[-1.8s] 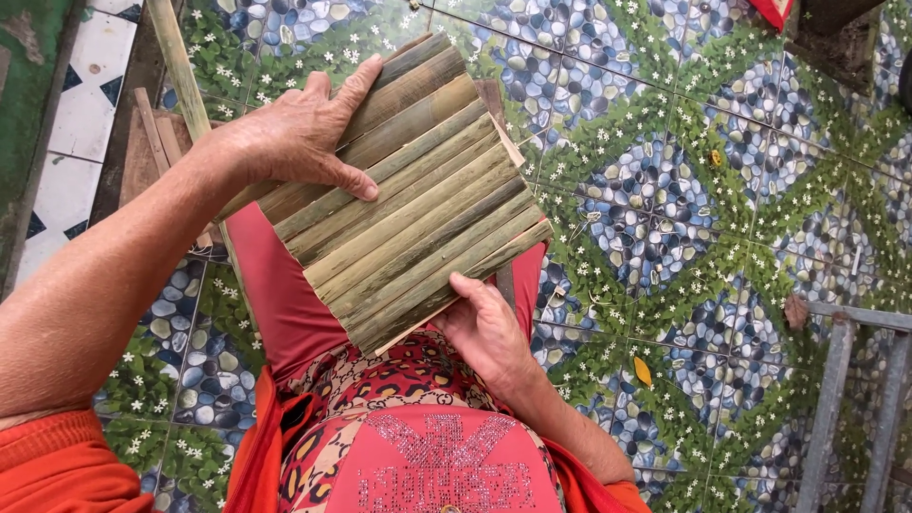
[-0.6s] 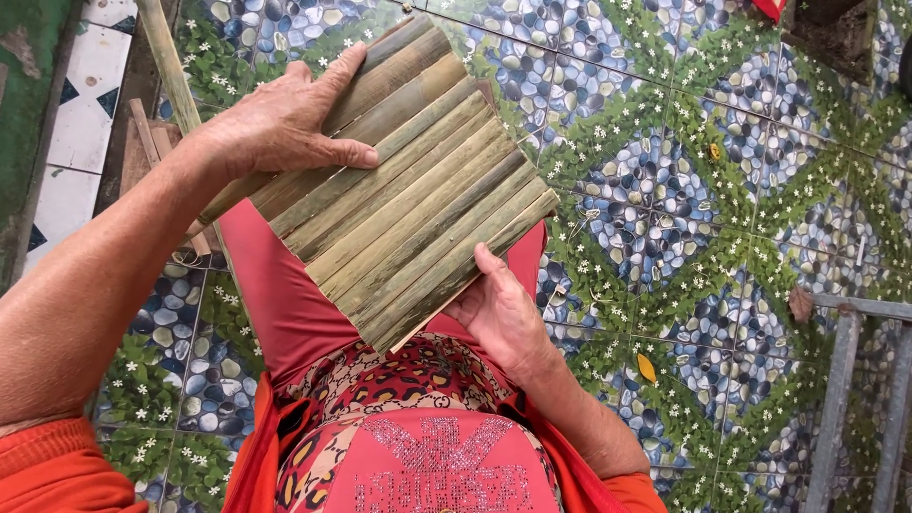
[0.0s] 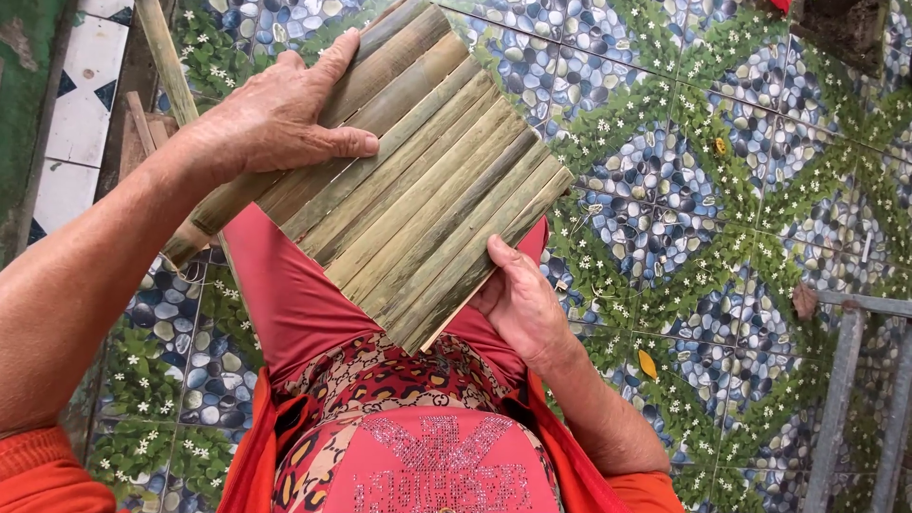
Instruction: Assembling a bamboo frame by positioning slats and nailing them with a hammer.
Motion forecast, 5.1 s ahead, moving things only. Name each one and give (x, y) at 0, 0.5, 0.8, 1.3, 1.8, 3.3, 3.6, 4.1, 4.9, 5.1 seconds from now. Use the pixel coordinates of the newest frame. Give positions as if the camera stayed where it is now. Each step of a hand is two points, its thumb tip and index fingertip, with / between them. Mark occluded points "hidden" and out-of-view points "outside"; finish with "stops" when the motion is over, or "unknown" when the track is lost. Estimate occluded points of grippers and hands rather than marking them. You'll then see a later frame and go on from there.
bamboo slat-topped frame: (406, 178) (409, 180) (423, 173) (443, 182) (437, 192) (423, 198) stops
left hand: (377, 148)/(357, 26) (369, 148)/(341, 30) (312, 74)/(323, 47) (336, 134)/(342, 114) (343, 152)/(348, 135) (323, 161)/(329, 153) stops
right hand: (495, 243)/(465, 245) (509, 231)/(485, 236) (539, 220)/(525, 235) (568, 216)/(549, 209) (552, 218)/(535, 209) (543, 246)/(528, 236) (545, 244)/(528, 236) (529, 230)/(529, 216) (508, 228)/(517, 213) (505, 231)/(517, 214)

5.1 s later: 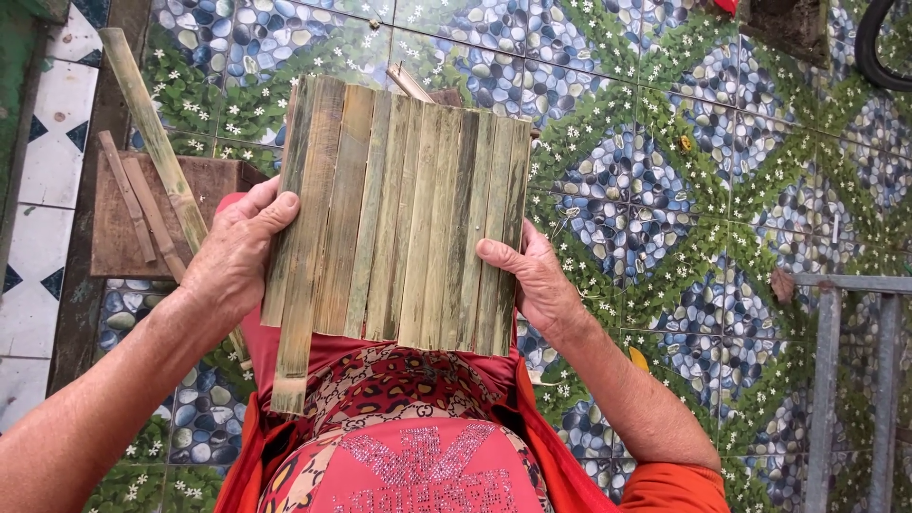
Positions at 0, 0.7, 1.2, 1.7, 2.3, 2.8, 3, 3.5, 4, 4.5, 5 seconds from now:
bamboo slat-topped frame: (399, 217) (401, 217) (401, 219) (405, 186) (376, 122) (336, 59) (331, 58) (294, 53) (230, 78) (244, 99) (260, 115)
left hand: (298, 189)/(302, 172) (292, 197)/(304, 171) (289, 204)/(302, 178) (276, 171)/(271, 146) (257, 101)/(273, 68) (234, 52)/(238, 29) (234, 55)/(237, 37) (181, 60)/(184, 37) (118, 69)/(121, 41) (148, 96)/(134, 60) (184, 121)/(163, 81)
right hand: (479, 240)/(490, 223) (473, 249)/(492, 225) (474, 251)/(495, 226) (500, 223)/(519, 190) (473, 148)/(487, 115) (427, 72)/(479, 52) (418, 71)/(464, 52) (389, 62)/(418, 36) (323, 88)/(339, 60) (321, 127)/(371, 106) (321, 141)/(340, 116)

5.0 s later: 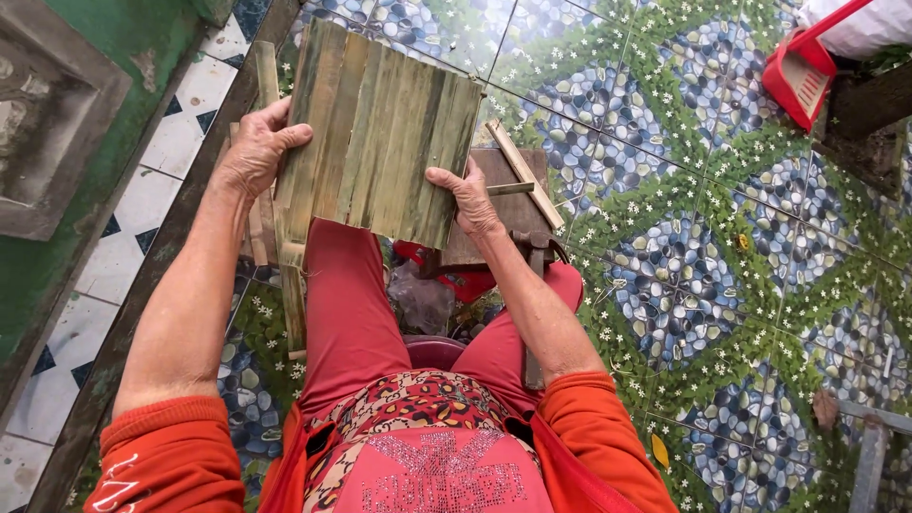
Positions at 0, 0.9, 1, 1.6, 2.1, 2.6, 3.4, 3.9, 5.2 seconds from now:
bamboo slat-topped frame: (379, 137) (379, 136) (378, 135) (399, 142) (374, 151) (371, 161) (372, 189) (366, 202) (377, 206)
left hand: (317, 129)/(310, 94) (312, 127)/(316, 98) (312, 123)/(309, 91) (330, 128)/(337, 96) (299, 152)/(288, 117) (302, 172)/(285, 136) (307, 200)/(288, 165) (288, 217)/(270, 187) (294, 207)/(279, 170)
right hand: (424, 169)/(444, 151) (433, 172)/(447, 151) (433, 170)/(455, 151) (457, 178)/(467, 145) (432, 182)/(443, 157) (426, 192)/(444, 171) (428, 214)/(443, 188) (425, 223)/(438, 196) (449, 232)/(466, 210)

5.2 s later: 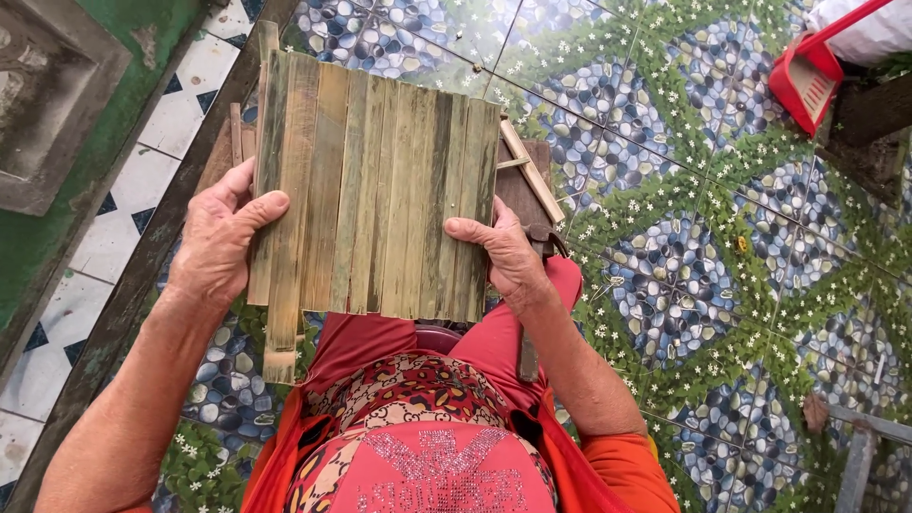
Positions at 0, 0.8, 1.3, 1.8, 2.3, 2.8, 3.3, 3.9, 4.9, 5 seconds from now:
bamboo slat-topped frame: (375, 194) (429, 192) (409, 202) (364, 192) (337, 208) (339, 223) (340, 228) (358, 229) (370, 215) (370, 215)
left hand: (291, 191)/(276, 153) (353, 179)/(342, 141) (331, 195)/(320, 158) (278, 197)/(261, 160) (259, 226)/(236, 192) (270, 242)/(242, 209) (272, 249)/(244, 217) (286, 251)/(253, 218) (294, 234)/(265, 200) (299, 230)/(270, 195)
right hand: (447, 223)/(465, 201) (487, 218)/(507, 197) (483, 236)/(497, 217) (437, 217)/(453, 191) (412, 221)/(423, 196) (400, 230)/(410, 202) (399, 235)/(408, 201) (424, 240)/(434, 209) (430, 233)/(442, 204) (428, 233)/(439, 204)

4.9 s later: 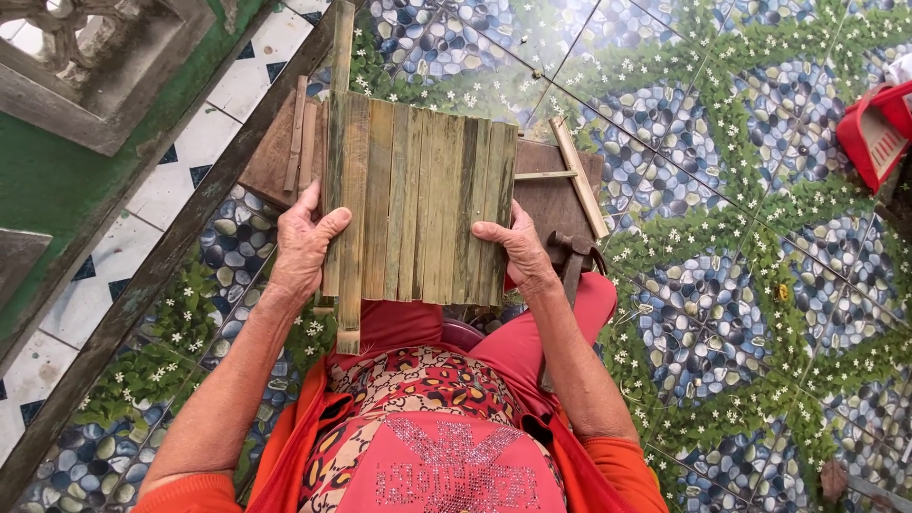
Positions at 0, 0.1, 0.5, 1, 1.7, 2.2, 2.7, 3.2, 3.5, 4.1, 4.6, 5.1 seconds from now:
bamboo slat-topped frame: (419, 201) (419, 201) (422, 200) (420, 199) (425, 178) stops
left hand: (344, 207)/(322, 171) (350, 205)/(327, 167) (349, 209)/(328, 173) (345, 207)/(325, 172) (356, 179)/(341, 142) (352, 180)/(338, 146) (354, 179)/(337, 145) (354, 181)/(338, 147) stops
right hand: (475, 228)/(490, 201) (473, 227)/(488, 201) (474, 229)/(490, 201) (477, 229)/(493, 202) (474, 211)/(492, 189) stops

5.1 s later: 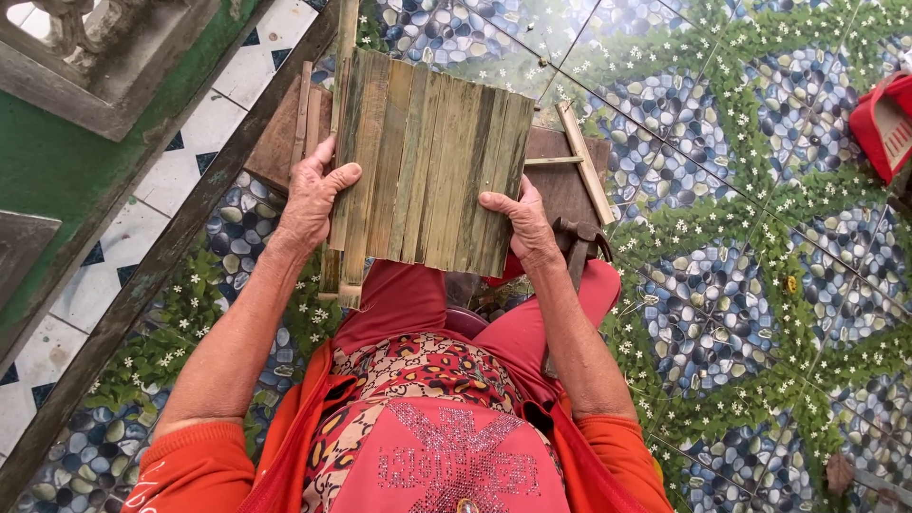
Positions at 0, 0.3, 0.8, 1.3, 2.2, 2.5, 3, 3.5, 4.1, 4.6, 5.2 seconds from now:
bamboo slat-topped frame: (430, 165) (429, 164) (430, 164) (433, 164) (446, 97) (465, 83) (508, 82) (533, 86) (556, 97) (575, 102) (583, 109)
left hand: (365, 165)/(346, 126) (361, 165)/(345, 129) (363, 164)/(347, 128) (366, 161)/(347, 126) (361, 79)/(358, 60) (381, 44)/(386, 38) (430, 32)/(430, 14) (451, 32)/(438, 24) (483, 48)/(477, 36) (501, 54)/(494, 39) (508, 63)/(490, 53)
right hand: (480, 195)/(497, 176) (479, 195)/(496, 174) (483, 195)/(499, 176) (479, 195)/(496, 177) (518, 131)/(559, 122) (547, 107)/(552, 93) (596, 109)/(633, 113) (618, 115)/(625, 109) (638, 128)/(636, 122) (655, 136)/(656, 125) (661, 144)/(662, 133)

